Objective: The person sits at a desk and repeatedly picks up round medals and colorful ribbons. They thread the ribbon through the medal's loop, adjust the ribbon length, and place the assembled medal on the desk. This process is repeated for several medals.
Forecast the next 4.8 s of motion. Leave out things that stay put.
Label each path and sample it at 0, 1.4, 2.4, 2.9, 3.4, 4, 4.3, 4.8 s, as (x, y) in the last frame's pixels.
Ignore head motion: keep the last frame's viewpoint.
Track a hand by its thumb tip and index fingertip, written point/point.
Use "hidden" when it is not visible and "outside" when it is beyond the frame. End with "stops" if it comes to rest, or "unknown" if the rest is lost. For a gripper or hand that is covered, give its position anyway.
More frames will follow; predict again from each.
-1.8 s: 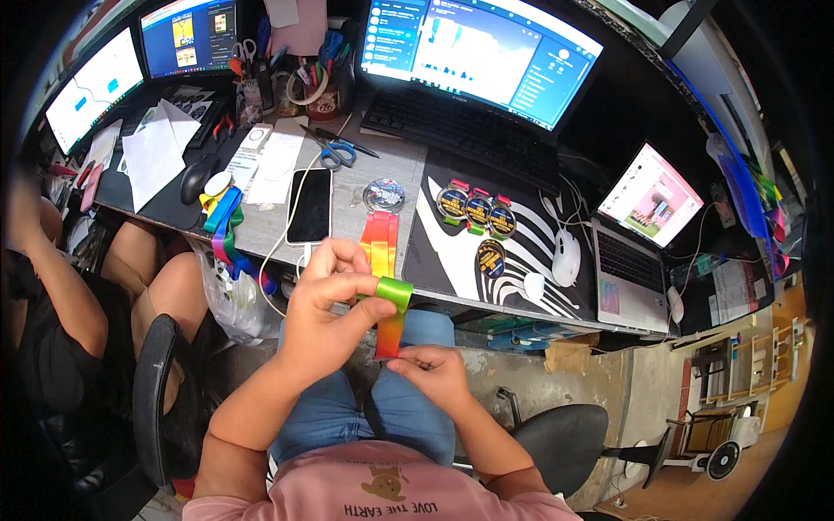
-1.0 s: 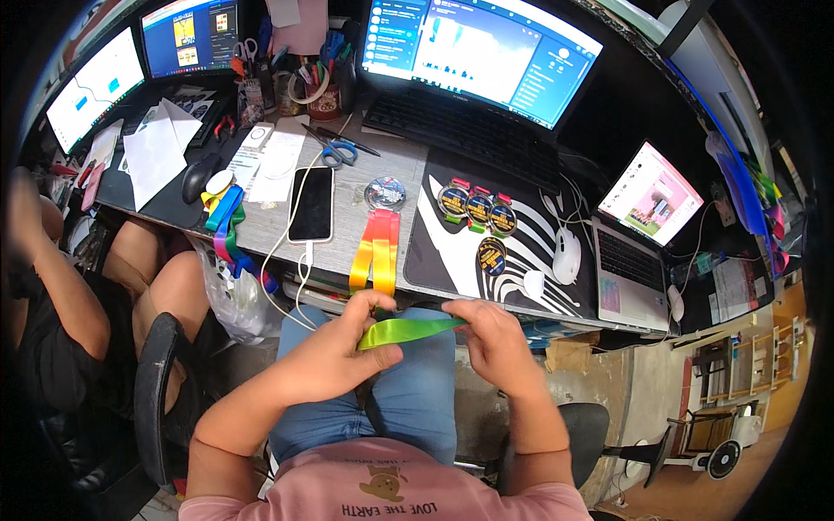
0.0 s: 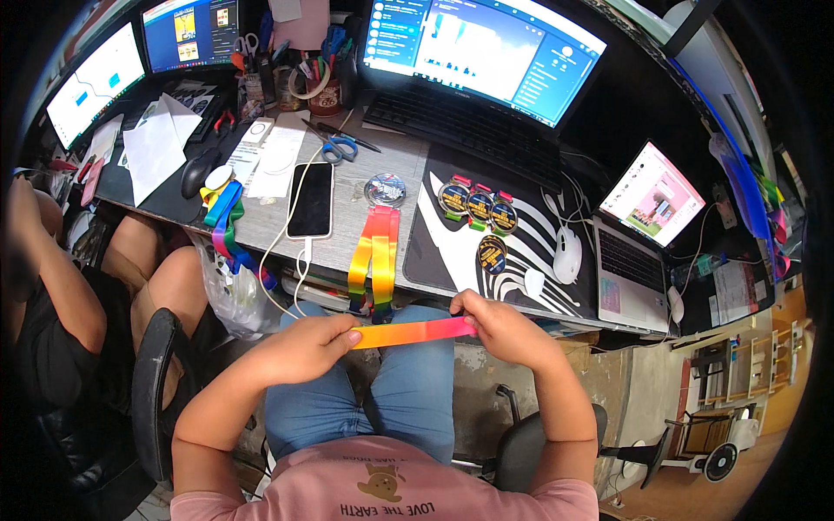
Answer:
round medal with rainbow ribbon: (417, 332) (389, 317) (379, 329) (371, 332) (381, 333) (386, 307) (385, 316) (459, 292)
left hand: (360, 338)/(350, 344) (380, 346)/(394, 304) (363, 348)/(363, 321) (356, 356)/(360, 327) (364, 353)/(369, 322) (359, 308)/(371, 269) (351, 326)/(373, 258) (363, 387)/(405, 362)
right hand: (471, 328)/(462, 311) (388, 337)/(380, 329) (396, 333)/(392, 315) (391, 342)/(389, 329) (388, 348)/(389, 339) (381, 340)/(389, 332) (386, 358)/(386, 356) (438, 350)/(439, 348)

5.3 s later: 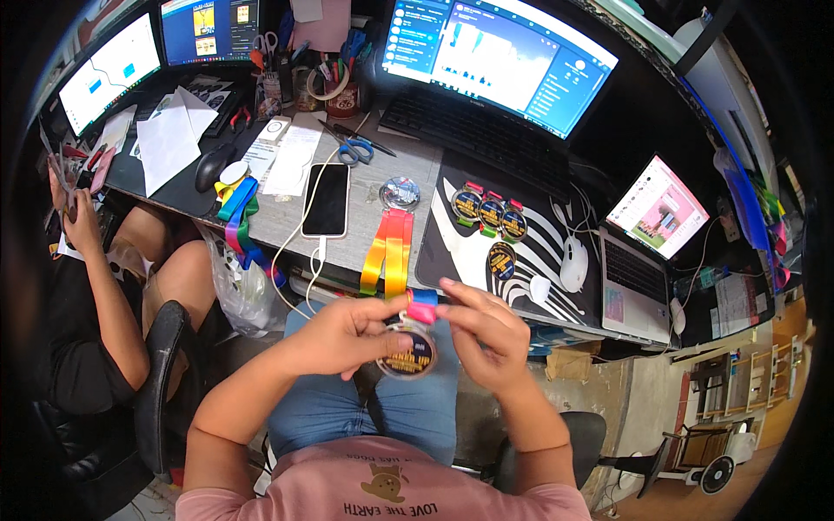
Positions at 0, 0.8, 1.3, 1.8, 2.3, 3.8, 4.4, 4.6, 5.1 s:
round medal with rainbow ribbon: (407, 349) (426, 328) (435, 327) (448, 319) (538, 233) (533, 231) stops
left hand: (410, 347)/(417, 303) (403, 342)/(421, 293) (413, 331)/(428, 296) (426, 326)/(436, 291) (471, 334)/(487, 302) unknown
right hand: (448, 332)/(442, 310) (440, 320)/(448, 297) (449, 317)/(457, 314) (461, 309)/(477, 293) (544, 229)/(553, 224) (533, 225)/(539, 224) (527, 227)/(540, 222) (525, 232)/(539, 225) (534, 227)/(544, 225)

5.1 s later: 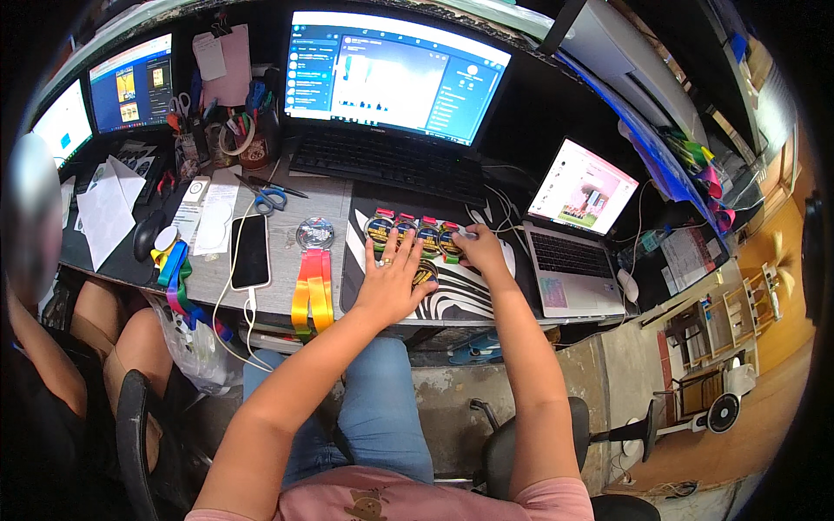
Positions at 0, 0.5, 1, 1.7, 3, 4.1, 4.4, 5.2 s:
round dark 1st Runner Up sticker: (425, 275) (428, 280) (450, 292) (369, 340) (312, 354) (309, 357) (317, 367) (345, 343)
white round sticker backing paper: (435, 291) (435, 291) (380, 265) (166, 337) hidden hidden hidden hidden
white round sticker backing paper: hidden hidden hidden hidden hidden hidden (311, 371) (333, 349)
left hand: (432, 286)/(417, 243) (391, 337)/(382, 299) (408, 305)/(397, 277) (186, 355)/(179, 339) (299, 361)/(288, 333) (305, 368)/(284, 331) (307, 377)/(294, 345) (335, 360)/(314, 334)
right hand: (453, 238)/(464, 234) (428, 296)/(444, 278) (455, 300)/(466, 289) (384, 343)/(382, 327) (329, 350)/(318, 330) (329, 354)/(311, 339) (331, 362)/(323, 333) (356, 347)/(358, 336)

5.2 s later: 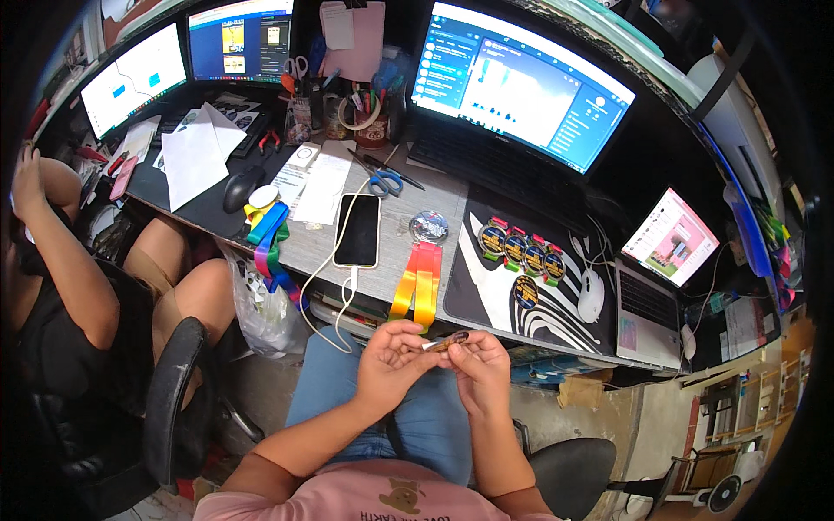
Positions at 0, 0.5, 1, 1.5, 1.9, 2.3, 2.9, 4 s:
round medal with rainbow ribbon: (427, 228) (427, 228) (428, 227) (457, 320) (424, 350) (433, 365) (440, 377) hidden
round dark 1st Runner Up sticker: (448, 343) (509, 328) (524, 352) (508, 364) (511, 391) (475, 386) (445, 383) (438, 379)
white round sticker backing paper: (431, 345) (501, 340) (522, 349) (509, 384) (512, 397) (465, 406) hidden hidden
left hand: (431, 357)/(415, 327) (457, 299)/(433, 259) (432, 234)/(423, 217) (439, 342)/(439, 319) (417, 354)/(417, 306) (419, 353)/(445, 308) (393, 320)/(463, 319) unknown
right hand: (453, 348)/(459, 338) (509, 350)/(512, 342) (522, 358)/(529, 354) (512, 378)/(520, 378) (506, 395)/(516, 395) (478, 405)/(475, 405) (449, 409)/(440, 410) (443, 412)/(430, 401)

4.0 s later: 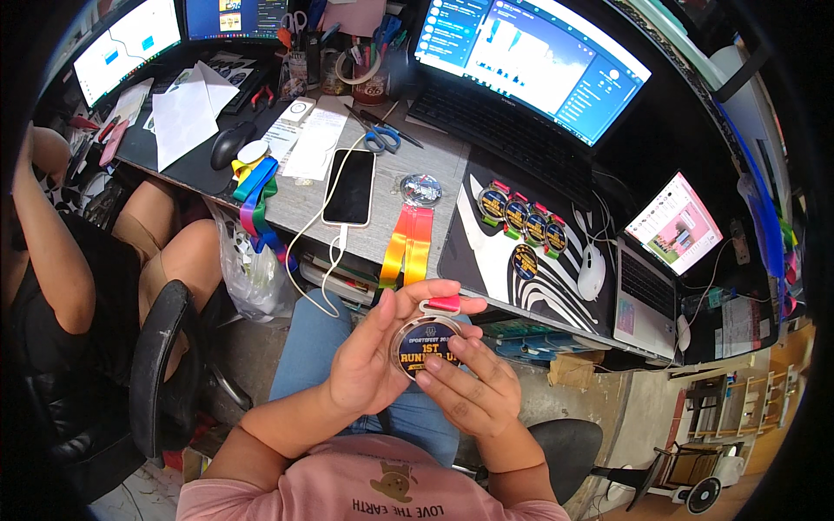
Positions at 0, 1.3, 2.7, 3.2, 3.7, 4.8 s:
round medal with rainbow ribbon: hidden hidden (433, 339) (419, 320) (426, 325) (426, 330)
round dark 1st Runner Up sticker: (429, 350) (428, 352) (428, 343) (417, 321) (425, 326) (428, 328)
white round sticker backing paper: hidden hidden (440, 367) (574, 288) (563, 290) (563, 290)
right hand: (433, 387)/(419, 375) (431, 387)/(418, 374) (430, 375)/(426, 377) (567, 308)/(575, 303) (407, 366)/(415, 316) (447, 348)/(465, 339)

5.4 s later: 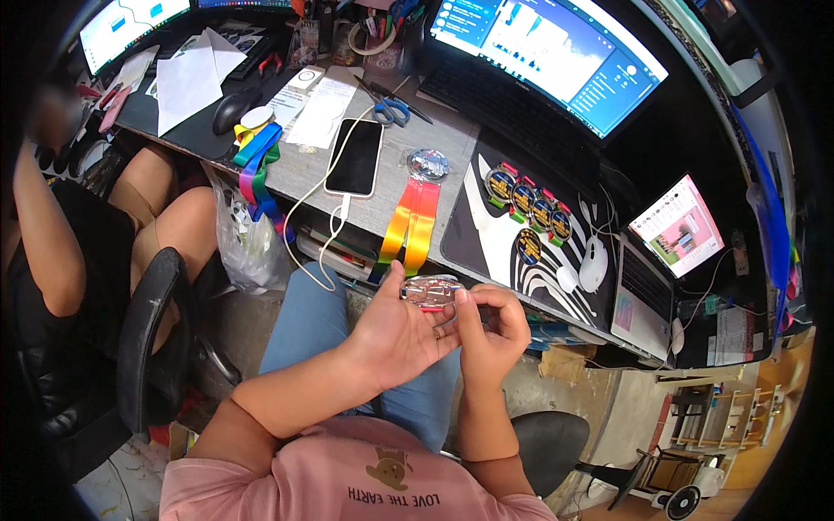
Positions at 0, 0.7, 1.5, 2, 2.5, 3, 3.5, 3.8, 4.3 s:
round medal with rainbow ribbon: (431, 290) (429, 282) (429, 281) (430, 281) (424, 301) (420, 297) (424, 303) (411, 295) (420, 335)
round dark 1st Runner Up sticker: (431, 289) (429, 280) (429, 280) (430, 280) (424, 302) (420, 298) (426, 304) (411, 297) hidden
left hand: (399, 265)/(454, 286) (391, 260)/(453, 275) (391, 261)/(451, 275) (394, 258)/(451, 275) (381, 228)/(443, 228) (371, 227)/(433, 231) (371, 232)/(435, 238) (352, 216)/(424, 224) (401, 347)/(388, 307)
right hand: (460, 294)/(471, 297) (458, 281)/(465, 271) (456, 280)/(459, 268) (459, 281)/(460, 270) (444, 322)/(446, 326) (399, 367)/(400, 310) (395, 346)/(403, 291) (514, 314)/(448, 291) (483, 286)/(455, 287)

